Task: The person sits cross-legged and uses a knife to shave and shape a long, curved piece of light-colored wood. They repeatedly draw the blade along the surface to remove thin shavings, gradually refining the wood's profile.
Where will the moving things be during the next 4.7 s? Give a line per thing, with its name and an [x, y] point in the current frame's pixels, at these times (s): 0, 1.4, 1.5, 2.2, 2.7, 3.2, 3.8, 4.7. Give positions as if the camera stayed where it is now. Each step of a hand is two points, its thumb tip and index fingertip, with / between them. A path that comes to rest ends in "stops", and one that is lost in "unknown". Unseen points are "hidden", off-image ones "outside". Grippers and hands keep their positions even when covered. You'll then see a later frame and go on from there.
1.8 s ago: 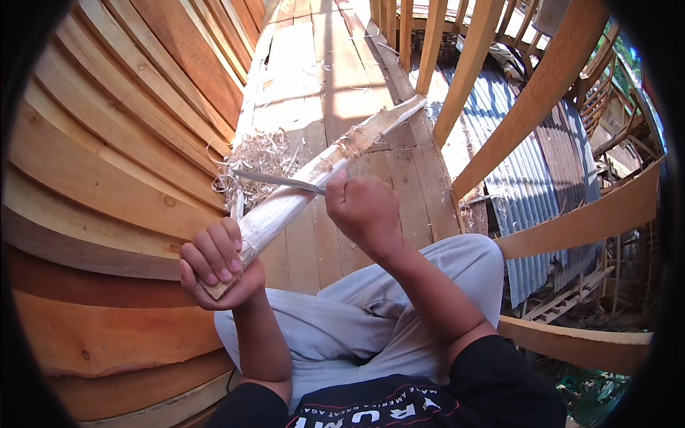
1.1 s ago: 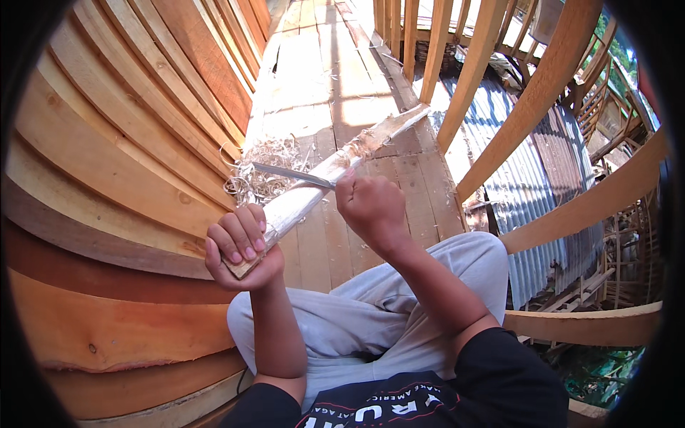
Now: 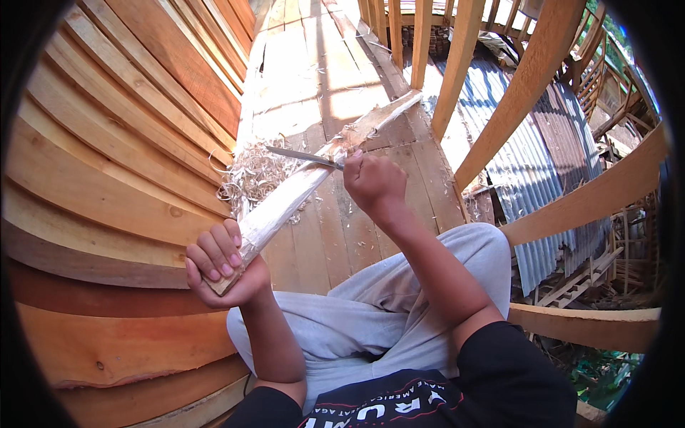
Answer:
long curved pale piece of wood: [310, 175] [309, 175] [311, 175] [333, 182] [327, 177] [326, 168] stops
knife with long metal blade: [321, 160] [302, 188] [342, 149] [387, 122] [382, 124] [380, 116] [376, 120] [340, 137]
left hand: [189, 258]/[212, 276] [190, 262]/[214, 279] [187, 261]/[214, 277] [231, 262]/[259, 279] [167, 286]/[203, 297] [184, 285]/[215, 294] [191, 279]/[221, 289] [194, 273]/[220, 287]
right hand: [354, 154]/[360, 178] [338, 179]/[349, 202] [367, 142]/[372, 165] [391, 131]/[396, 154] [393, 138]/[383, 155] [391, 129]/[378, 141] [391, 130]/[382, 142] [352, 147]/[363, 173]

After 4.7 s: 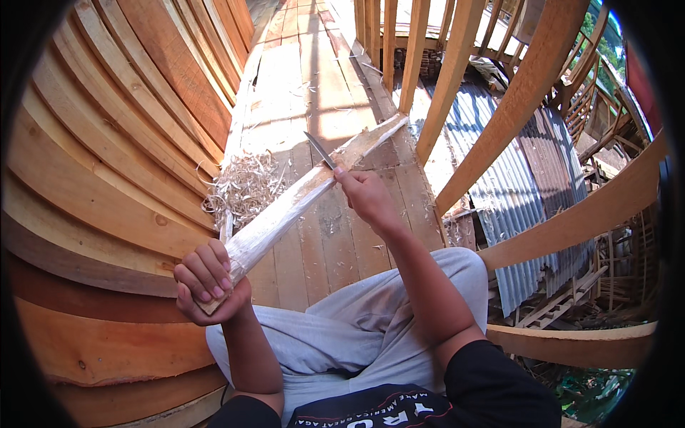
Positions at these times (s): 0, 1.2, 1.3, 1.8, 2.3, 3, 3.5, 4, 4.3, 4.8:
long curved pale piece of wood: [305, 189] [248, 225] [240, 232] [230, 230] [261, 211] [289, 198] [293, 202] [298, 197] stops
knife with long metal blade: [326, 158] [258, 102] [227, 109] [291, 119] [288, 203] [284, 216] [283, 210] [316, 176] [284, 217] [327, 174]
left hand: [179, 283]/[203, 298] [189, 273]/[212, 287] [190, 272]/[213, 287] [188, 262]/[209, 277] [178, 269]/[199, 283] [182, 282]/[204, 299] stops
right hand: [337, 170]/[346, 195] [273, 111]/[293, 115] [238, 119]/[254, 113] [301, 138]/[306, 128] [304, 205]/[320, 225] [319, 204]/[328, 230] [316, 205]/[329, 229] [349, 177]/[351, 201] [323, 204]/[331, 228] [358, 169]/[359, 193]

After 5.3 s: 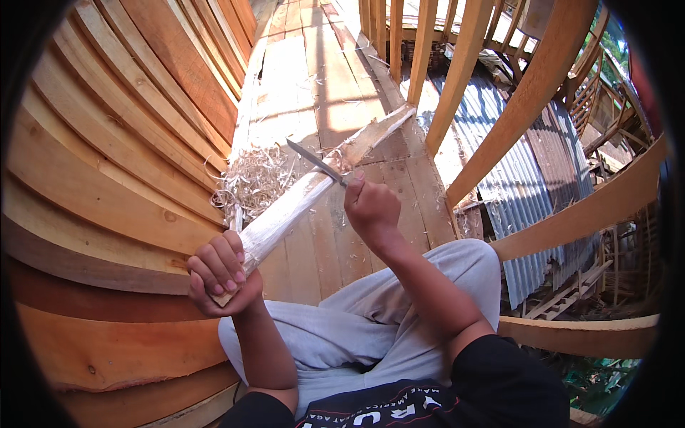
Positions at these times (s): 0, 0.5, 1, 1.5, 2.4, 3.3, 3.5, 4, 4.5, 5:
long curved pale piece of wood: [312, 186] [315, 185] [320, 181] [318, 184] hidden [299, 190] [286, 198] [264, 215] [269, 207] [300, 191]
knife with long metal blade: [327, 170] [332, 157] [330, 163] [365, 140] [340, 152] [364, 137] [388, 108] [256, 99] [350, 160] [337, 163]
right hand: [356, 178]/[358, 198] [353, 176]/[352, 201] [358, 176]/[365, 181] [380, 151]/[374, 166] [347, 172]/[364, 184] [372, 149]/[384, 183] [387, 129]/[387, 162] [269, 112]/[284, 103] [357, 184]/[362, 180] [361, 167]/[362, 191]

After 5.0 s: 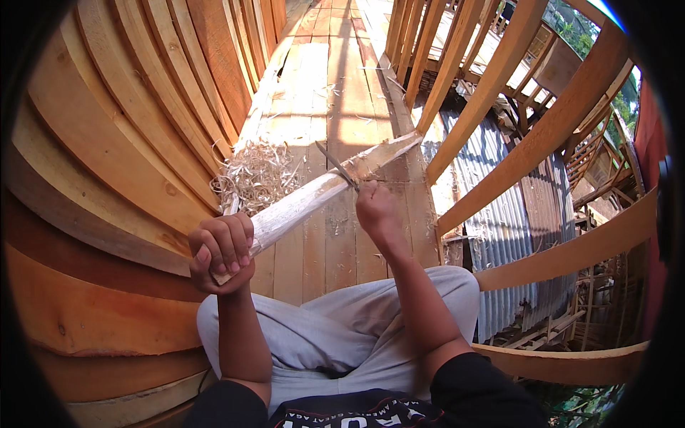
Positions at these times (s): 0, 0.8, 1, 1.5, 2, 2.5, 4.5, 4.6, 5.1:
long curved pale piece of wood: [319, 190] [319, 189] [315, 193] [314, 190] [313, 189] [314, 187] [345, 189] [341, 190] [339, 187]
knife with long metal blade: [345, 173] [346, 172] [314, 193] [333, 178] [350, 172] [303, 211] [335, 163] stops
left hand: [206, 249]/[219, 270] [197, 238]/[215, 261] [194, 243]/[215, 264] [198, 239]/[214, 264] [198, 234]/[215, 259] [194, 238]/[213, 259] [195, 275]/[231, 288] [199, 294]/[232, 302] [207, 267]/[237, 283]
right hand: [367, 181]/[363, 204] [370, 180]/[363, 203] [346, 195]/[343, 220] [354, 187]/[350, 214] [370, 178]/[364, 199] [336, 201]/[337, 223] [347, 185]/[343, 202] stops

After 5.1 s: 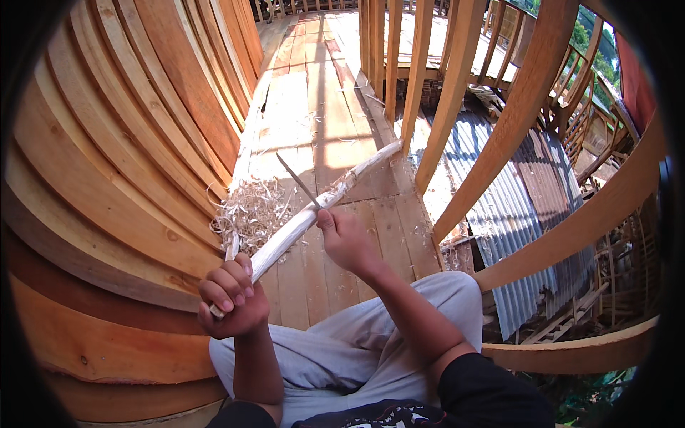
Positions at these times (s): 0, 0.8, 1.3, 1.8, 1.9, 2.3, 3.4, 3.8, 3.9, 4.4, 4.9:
knife with long metal blade: [308, 193] [288, 227] [322, 200] [280, 240] [325, 202] [318, 198] [323, 188] [304, 215] [328, 192] [314, 192] [310, 195]
left hand: [200, 301]/[228, 313] [198, 300]/[224, 312] [205, 298]/[226, 314] [204, 300]/[223, 315] [205, 297]/[225, 313] [208, 300]/[233, 314] [216, 295]/[237, 307] [214, 294]/[236, 308] [219, 294]/[237, 311] [191, 288]/[213, 305] [192, 283]/[209, 300]
right hand: [322, 212]/[324, 225] [319, 223]/[327, 246] [349, 200]/[348, 222] [319, 222]/[322, 245] [349, 196]/[349, 218] [343, 205]/[339, 228] [345, 196]/[342, 214] [339, 208]/[338, 227] [353, 194]/[350, 212] [332, 205]/[336, 228] [326, 212]/[331, 223]

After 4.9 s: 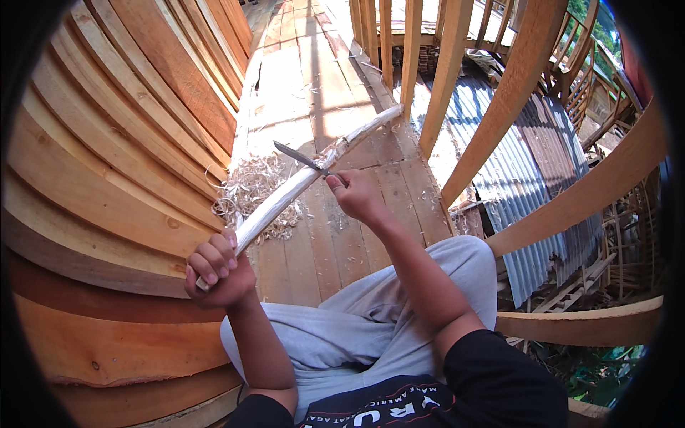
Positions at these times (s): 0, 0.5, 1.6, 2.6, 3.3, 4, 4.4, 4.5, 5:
long curved pale piece of wood: [298, 183] [300, 179] [305, 181] [301, 188] [272, 194] [274, 194] [270, 195] [268, 198] [263, 201]
knife with long metal blade: [311, 164] [323, 160] [328, 148] [342, 145] [369, 132] [381, 200] [391, 223] [383, 211] [378, 218]
left hand: [193, 268]/[212, 283] [192, 263]/[209, 278] [192, 271]/[216, 285] [204, 277]/[235, 289] [197, 267]/[222, 277] stops
right hand: [330, 180]/[336, 191] [337, 171]/[345, 173] [330, 156]/[338, 176] [354, 146]/[362, 176] [380, 141]/[380, 172] [392, 211]/[395, 205] [408, 218]/[402, 210] [397, 213]/[395, 205] [388, 224]/[384, 216]

